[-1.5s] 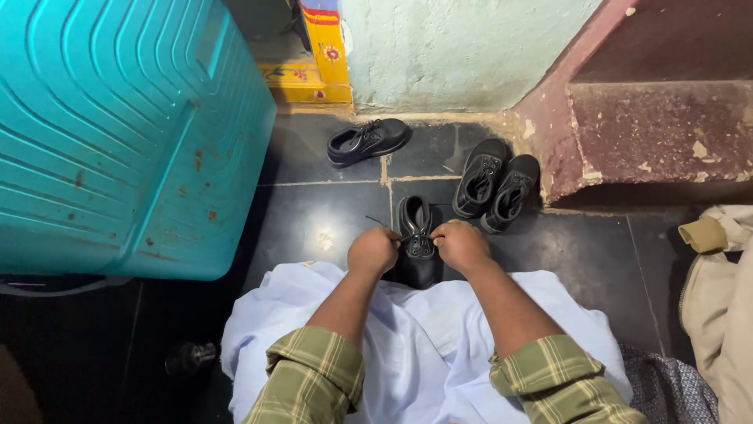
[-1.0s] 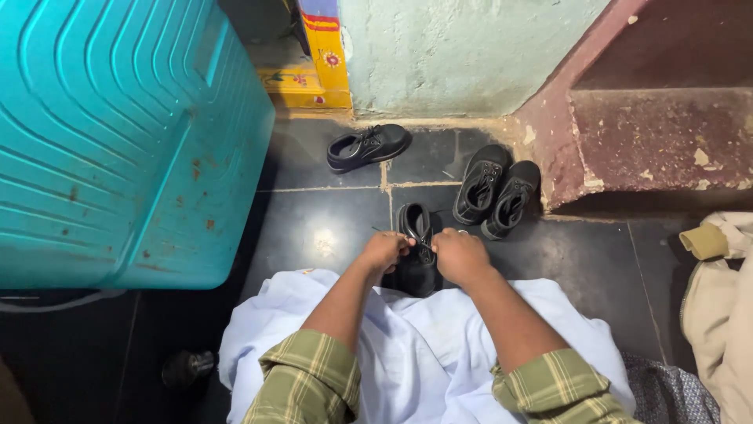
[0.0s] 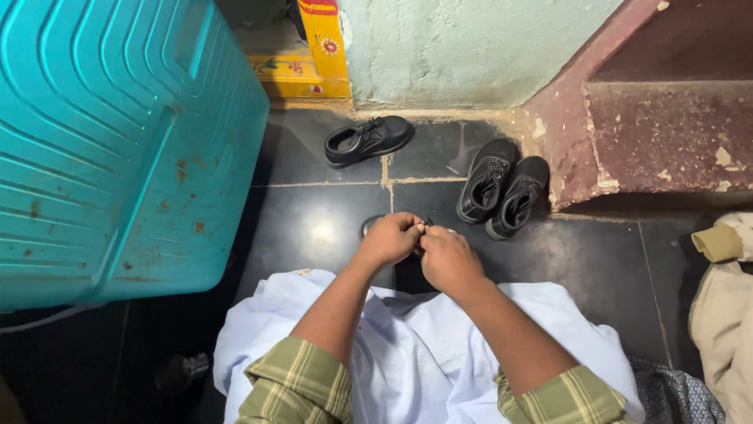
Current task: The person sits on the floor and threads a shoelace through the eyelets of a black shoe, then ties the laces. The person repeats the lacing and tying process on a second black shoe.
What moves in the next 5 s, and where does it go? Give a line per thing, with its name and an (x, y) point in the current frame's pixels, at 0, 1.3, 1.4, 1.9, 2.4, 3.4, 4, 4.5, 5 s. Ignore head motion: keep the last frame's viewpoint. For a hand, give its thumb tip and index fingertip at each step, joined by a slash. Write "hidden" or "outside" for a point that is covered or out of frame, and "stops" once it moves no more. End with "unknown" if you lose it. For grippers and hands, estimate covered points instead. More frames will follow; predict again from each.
left hand: (421, 227)/(423, 231) (414, 234)/(419, 242) (416, 235)/(420, 242) (416, 239)/(413, 236) (412, 232)/(409, 231) (415, 240)/(418, 230) (413, 228)/(414, 236) (415, 228)/(415, 236) (402, 232)/(404, 239)
right hand: (430, 247)/(426, 250) (422, 234)/(418, 234) (421, 234)/(419, 235) (422, 234)/(421, 228) (420, 228)/(417, 226) (425, 235)/(415, 236) (435, 214)/(433, 207) (423, 229)/(426, 228) (440, 226)/(437, 230)

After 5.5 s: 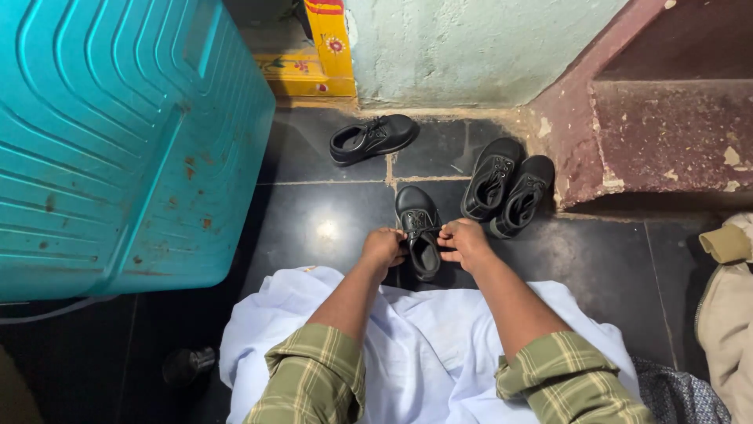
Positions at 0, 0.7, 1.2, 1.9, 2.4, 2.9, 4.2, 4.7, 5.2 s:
left hand: (400, 233)/(405, 235) (393, 234)/(390, 234) (344, 271)/(328, 256) (280, 301)/(279, 287) (242, 323)/(249, 306) outside/(406, 402) (407, 251)/(374, 212) (409, 251)/(398, 250) (410, 229)/(412, 235)
right hand: (445, 229)/(444, 229) (446, 231)/(447, 232) (468, 253)/(473, 241) (468, 263)/(472, 249) (464, 258)/(468, 247) (467, 295)/(473, 273) (429, 224)/(434, 197) (427, 245)/(434, 241) (430, 230)/(430, 230)

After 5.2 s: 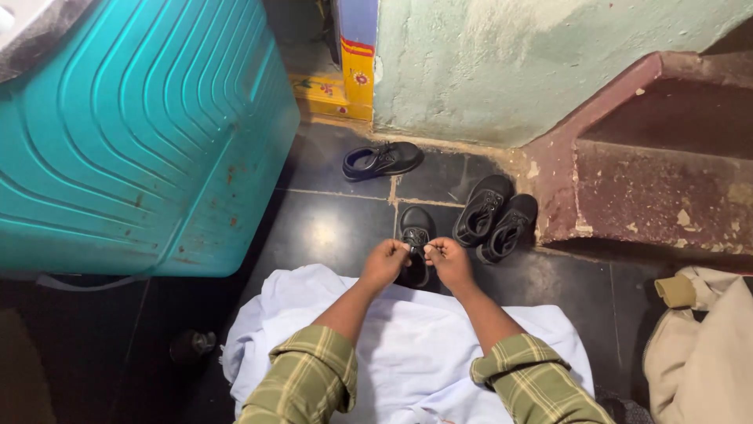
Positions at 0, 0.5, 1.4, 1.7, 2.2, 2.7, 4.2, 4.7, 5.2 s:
left hand: (410, 244)/(410, 249) (410, 274)/(421, 263) (403, 283)/(411, 269) (403, 275)/(404, 267) (408, 272)/(402, 264) (410, 274)/(401, 266) (412, 261)/(409, 260) (404, 247)/(408, 244) (411, 264)/(410, 264)
right hand: (427, 247)/(427, 247) (427, 261)/(421, 249) (422, 304)/(422, 273) (427, 280)/(431, 260) (422, 270)/(421, 267) (416, 266)/(413, 251) (421, 275)/(430, 247) (414, 292)/(421, 260) (425, 282)/(425, 275)

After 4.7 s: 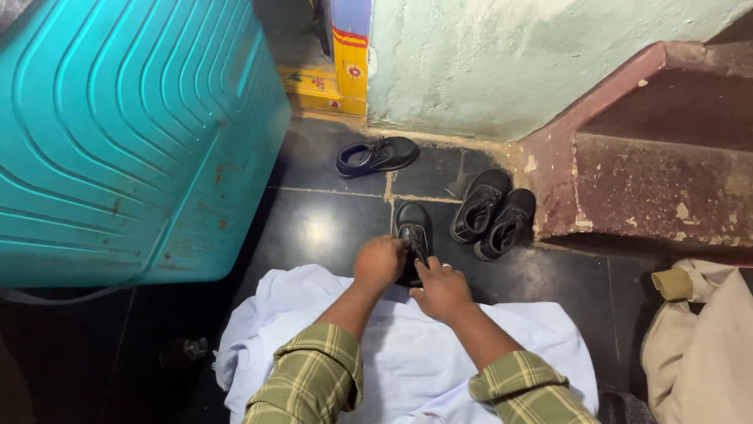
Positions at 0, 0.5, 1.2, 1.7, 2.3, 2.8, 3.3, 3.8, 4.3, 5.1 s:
black lace-up shoe: (412, 241) (410, 241) (409, 239) (413, 204) (386, 182) stops
black lace-up shoe: (480, 206) (480, 206) (480, 206) (480, 206) (480, 206) (460, 214) (422, 248) (413, 239) stops
left hand: (401, 249)/(405, 245) (409, 265)/(407, 265) (381, 219)/(373, 213) (356, 192)/(351, 187) (384, 200)/(381, 196) (384, 202)/(388, 200) (396, 229)/(381, 212) (403, 270)/(396, 243) (406, 274)/(400, 244) (406, 284)/(406, 239)
right hand: (412, 294)/(419, 262) (423, 284)/(422, 276) (410, 284)/(416, 277) (397, 232)/(407, 223) (436, 235)/(450, 220) (450, 238)/(460, 226) (453, 246)/(463, 228) (426, 255)/(434, 228) (422, 253)/(426, 223) (420, 251)/(423, 250)

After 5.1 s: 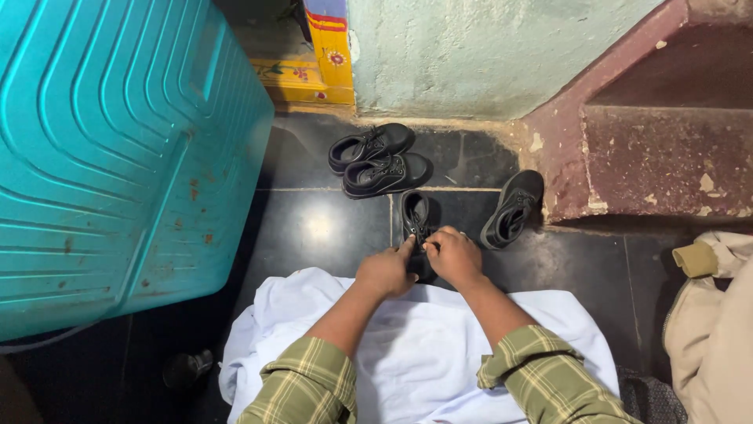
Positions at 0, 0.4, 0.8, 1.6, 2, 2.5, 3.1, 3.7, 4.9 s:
left hand: (413, 281)/(410, 234) (413, 281)/(410, 234) (406, 287)/(420, 244) (409, 294)/(417, 250) (410, 260)/(406, 254) (405, 261)/(415, 240) (409, 257)/(403, 249) (408, 247)/(401, 219) (398, 232)/(396, 207)
right hand: (426, 245)/(429, 244) (429, 259)/(437, 259) (428, 238)/(428, 231) (446, 226)/(440, 227) (438, 231)/(438, 217) (437, 225)/(436, 225) (426, 232)/(431, 219) (425, 229)/(423, 228) (418, 238)/(419, 231)

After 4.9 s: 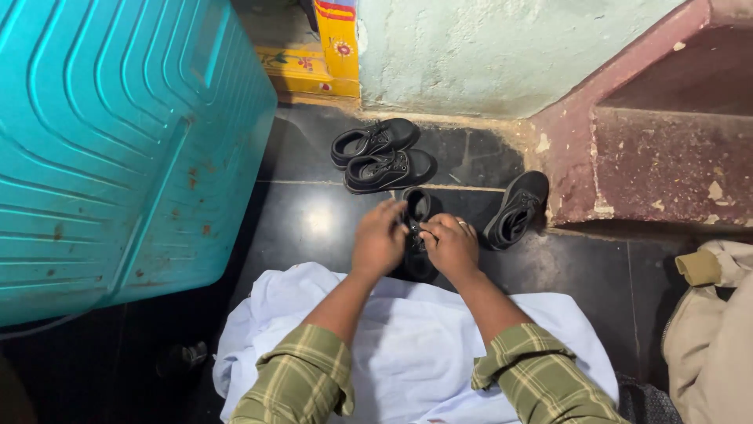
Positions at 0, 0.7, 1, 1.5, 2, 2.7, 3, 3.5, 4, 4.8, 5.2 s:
left hand: (402, 228)/(401, 202) (385, 220)/(380, 211) (413, 241)/(411, 203) (349, 204)/(309, 196) (409, 247)/(391, 207) stops
right hand: (423, 235)/(423, 228) (448, 216)/(446, 215) (446, 226)/(436, 201) (423, 234)/(422, 225) (417, 234)/(419, 232) (419, 233)/(422, 232) (432, 222)/(429, 220) (422, 237)/(423, 229) (425, 235)/(425, 229) (468, 215)/(462, 203) (448, 212)/(469, 186)

